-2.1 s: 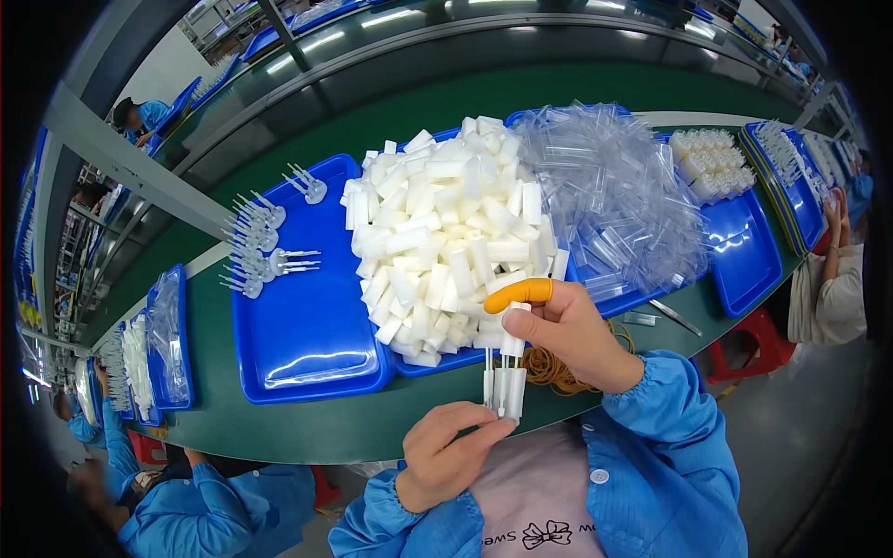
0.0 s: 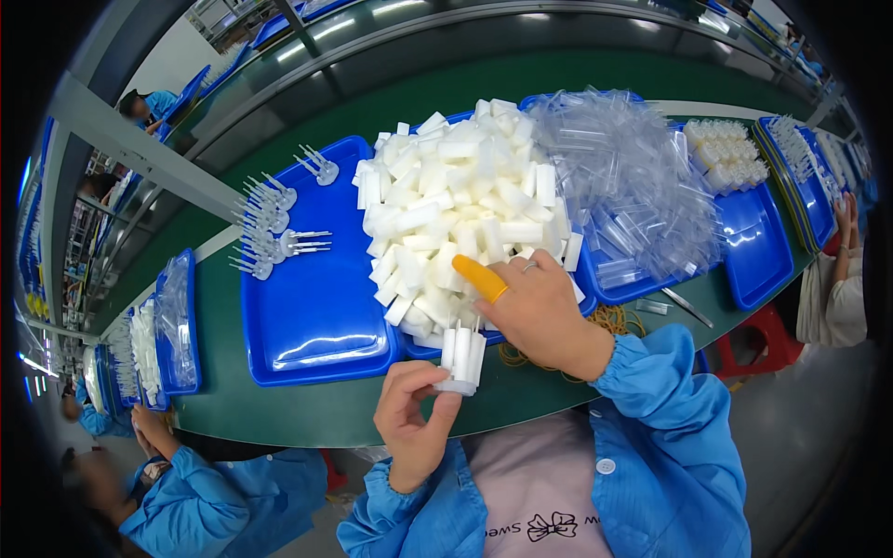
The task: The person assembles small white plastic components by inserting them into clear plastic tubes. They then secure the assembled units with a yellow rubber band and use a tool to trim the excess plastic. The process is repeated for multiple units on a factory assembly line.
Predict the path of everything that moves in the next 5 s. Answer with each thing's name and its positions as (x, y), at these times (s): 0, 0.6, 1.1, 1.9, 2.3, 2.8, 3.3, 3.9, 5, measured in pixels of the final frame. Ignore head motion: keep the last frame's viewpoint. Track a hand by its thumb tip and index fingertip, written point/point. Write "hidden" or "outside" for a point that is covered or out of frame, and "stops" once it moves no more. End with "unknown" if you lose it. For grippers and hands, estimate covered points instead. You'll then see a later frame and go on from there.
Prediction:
white pronged plastic holder: (459, 364) (501, 390) (511, 397) (510, 411) (514, 413) (489, 368) (478, 367) (492, 376) (505, 395)
white foam sleeve: hidden (500, 304) (513, 346) (514, 405) (518, 406) hidden hidden hidden hidden
white foam sleeve: hidden hidden hidden hidden hidden (484, 256) (487, 277) (493, 301) (515, 392)
left hand: (458, 392)/(440, 373) (506, 429)/(494, 409) (518, 439)/(519, 422) (503, 453)/(513, 442) (515, 446)/(478, 433) (485, 400)/(467, 389) (471, 395)/(461, 383) (482, 405)/(475, 395) (505, 418)/(466, 368)
right hand: (484, 304)/(479, 274) (506, 282)/(487, 277) (501, 317)/(496, 318) (521, 394)/(519, 374) (526, 402)/(523, 380) (488, 272)/(491, 231) (491, 283)/(485, 256) (510, 292)/(483, 271) (519, 385)/(482, 314)

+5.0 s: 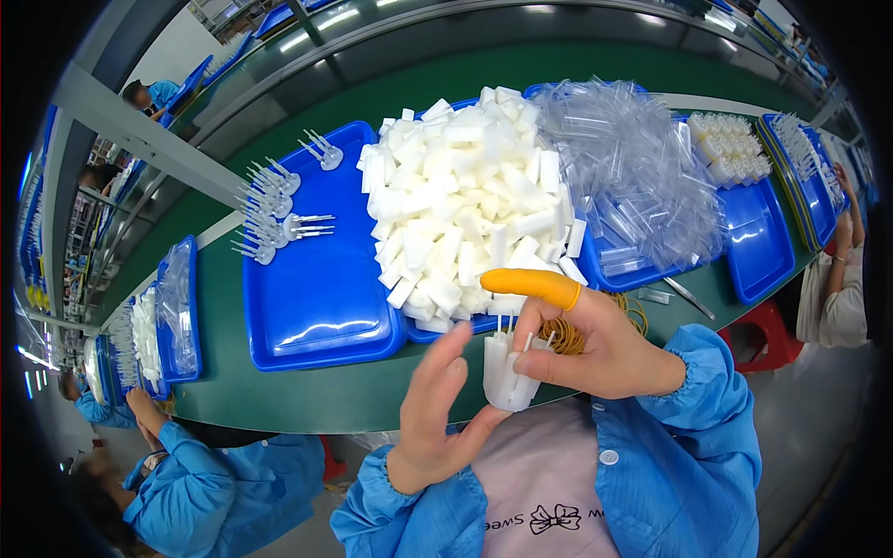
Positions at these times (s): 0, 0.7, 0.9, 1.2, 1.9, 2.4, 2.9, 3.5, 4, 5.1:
white pronged plastic holder: (511, 377) (504, 366) (501, 358) (512, 365) (548, 379) (554, 380) (534, 358) (550, 378) (536, 347) (544, 358)
clear plastic tube: (654, 296) (663, 309) (665, 312) (668, 317) (621, 343) (605, 351) (600, 344) (576, 376) (554, 358) hidden
left hand: (509, 402)/(472, 348) (505, 400)/(475, 329) (496, 387)/(475, 323) (509, 397)/(492, 333) (541, 417)/(534, 367) (542, 420)/(546, 376) (515, 394)/(501, 340) (533, 408)/(522, 361) (515, 378)/(502, 333) (530, 394)/(507, 351)
right hand: (525, 367)/(489, 294) (618, 336)/(625, 313) (663, 310)/(671, 295) (649, 333)/(656, 313) (614, 356)/(625, 309) (599, 367)/(606, 323) (608, 352)/(614, 321) (587, 388)/(601, 366) (605, 323)/(602, 301) (622, 298)/(641, 295)

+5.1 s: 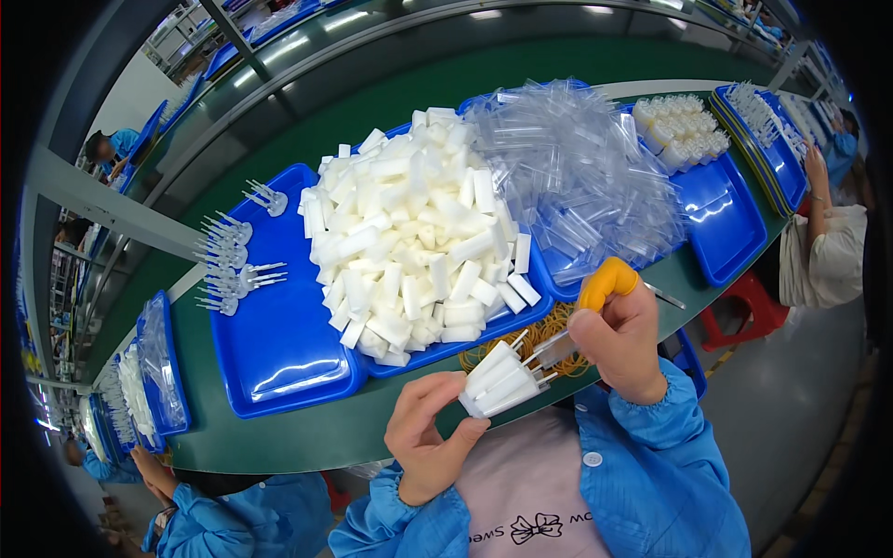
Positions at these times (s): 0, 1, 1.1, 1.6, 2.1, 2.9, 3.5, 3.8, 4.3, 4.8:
white pronged plastic holder: (498, 382) (489, 366) (485, 362) (501, 388) (472, 370) (505, 381) (516, 381) (528, 383) (517, 367) (509, 363)
clear plastic tube: (561, 345) (520, 358) (514, 364) (516, 399) hidden hidden hidden hidden hidden hidden
clear plastic tube: hidden hidden hidden hidden hidden (577, 326) (569, 337) (574, 339) (579, 336) (563, 348)
left hand: (489, 419)/(460, 380) (485, 403)/(456, 363) (480, 400)/(450, 358) (492, 425)/(469, 381) (453, 406)/(433, 363) (496, 420)/(467, 382) (509, 417)/(489, 377) (514, 426)/(516, 381) (504, 405)/(479, 354) (497, 399)/(476, 357)
right hand: (566, 316)/(588, 308) (538, 353)/(542, 321) (553, 353)/(552, 319) (537, 396)/(546, 367) (565, 298)/(561, 266) (597, 320)/(586, 285) (589, 336)/(577, 298) (590, 343)/(581, 300) (596, 336)/(582, 301) (583, 350)/(582, 324)

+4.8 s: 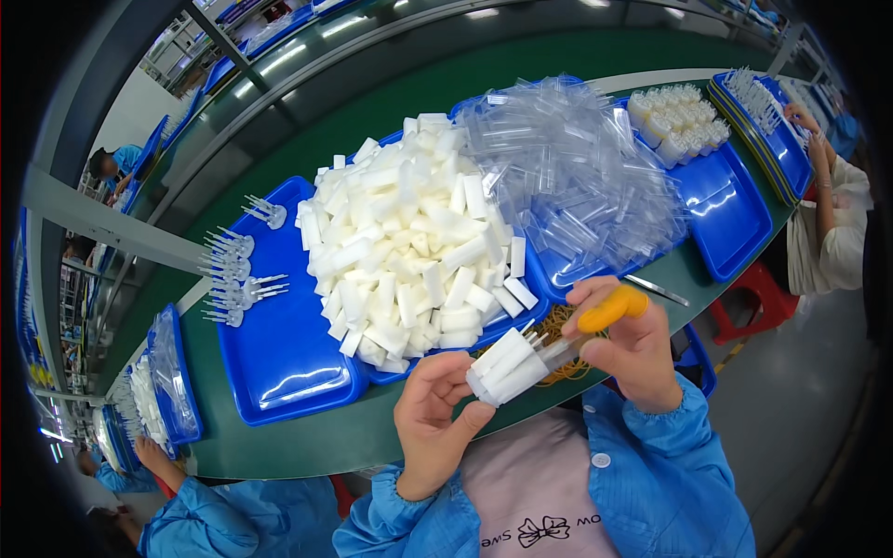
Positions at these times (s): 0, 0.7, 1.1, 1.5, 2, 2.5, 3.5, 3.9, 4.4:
white pronged plastic holder: (505, 368) (521, 370) (509, 364) (504, 362) (511, 363) (521, 374) (518, 369) (513, 370) (529, 379)
clear plastic tube: (557, 353) (532, 381) hidden hidden hidden hidden hidden hidden hidden
clear plastic tube: hidden hidden hidden (578, 268) (588, 289) (570, 343) (555, 361) (543, 363) (537, 388)
left hand: (493, 405)/(472, 362) (511, 408)/(489, 364) (497, 402)/(476, 357) (492, 396)/(466, 342) (506, 399)/(479, 341) (522, 413)/(501, 362) (515, 407)/(491, 366) (500, 407)/(483, 357) (515, 417)/(496, 371)
right hand: (578, 354)/(576, 329) (553, 384)/(556, 356) (587, 259)/(598, 229) (588, 277)/(594, 245) (606, 298)/(598, 272) (584, 326)/(580, 322) (568, 351)/(568, 336) (567, 351)/(567, 318) (551, 398)/(566, 366)

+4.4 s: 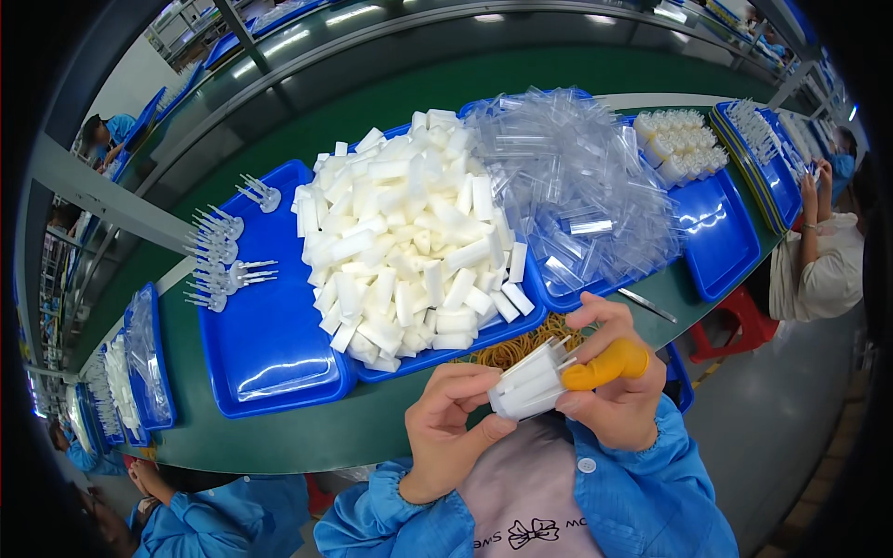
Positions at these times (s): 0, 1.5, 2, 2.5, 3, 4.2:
white pronged plastic holder: (526, 385) (513, 387) (529, 388) (524, 387) (519, 388) (498, 451)
clear plastic tube: hidden (534, 357) (570, 349) (581, 356) (564, 372) (497, 430)
left hand: (511, 423)/(494, 376) (506, 425)/(492, 367) (517, 430)/(513, 374) (517, 426)/(508, 377) (509, 425)/(520, 389) (487, 455)/(527, 417)
right hand: (550, 405)/(568, 374) (557, 353)/(550, 353) (589, 370)/(589, 333) (588, 378)/(617, 326) (587, 377)/(597, 335) (515, 478)/(483, 410)

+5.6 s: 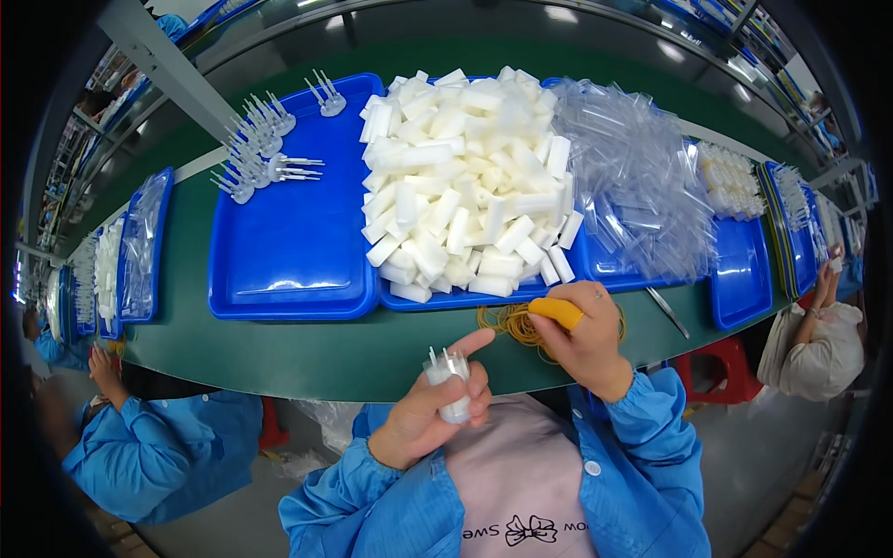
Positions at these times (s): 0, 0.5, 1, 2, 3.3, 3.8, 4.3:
white pronged plastic holder: (449, 388) (498, 370) (494, 371) (486, 373) (480, 349) (494, 368) (495, 370)
yellow rubber band: (532, 318) (532, 344) hidden hidden (457, 352) (481, 375) (487, 377)
metal tweezers: (668, 311) (668, 311) (668, 311) (668, 311) (688, 319) (594, 322) (592, 340)
left hand: (459, 382)/(486, 333) (535, 395)/(526, 349) (528, 399)/(533, 367) (496, 371)/(487, 299) (497, 361)/(493, 317) (525, 395)/(509, 327) (529, 393)/(511, 324)
right hand: (537, 316)/(541, 306) (532, 340)/(538, 322) (498, 418)/(485, 399) (493, 396)/(487, 354) (674, 316)/(668, 311) (573, 340)/(552, 328) (560, 354)/(550, 338)

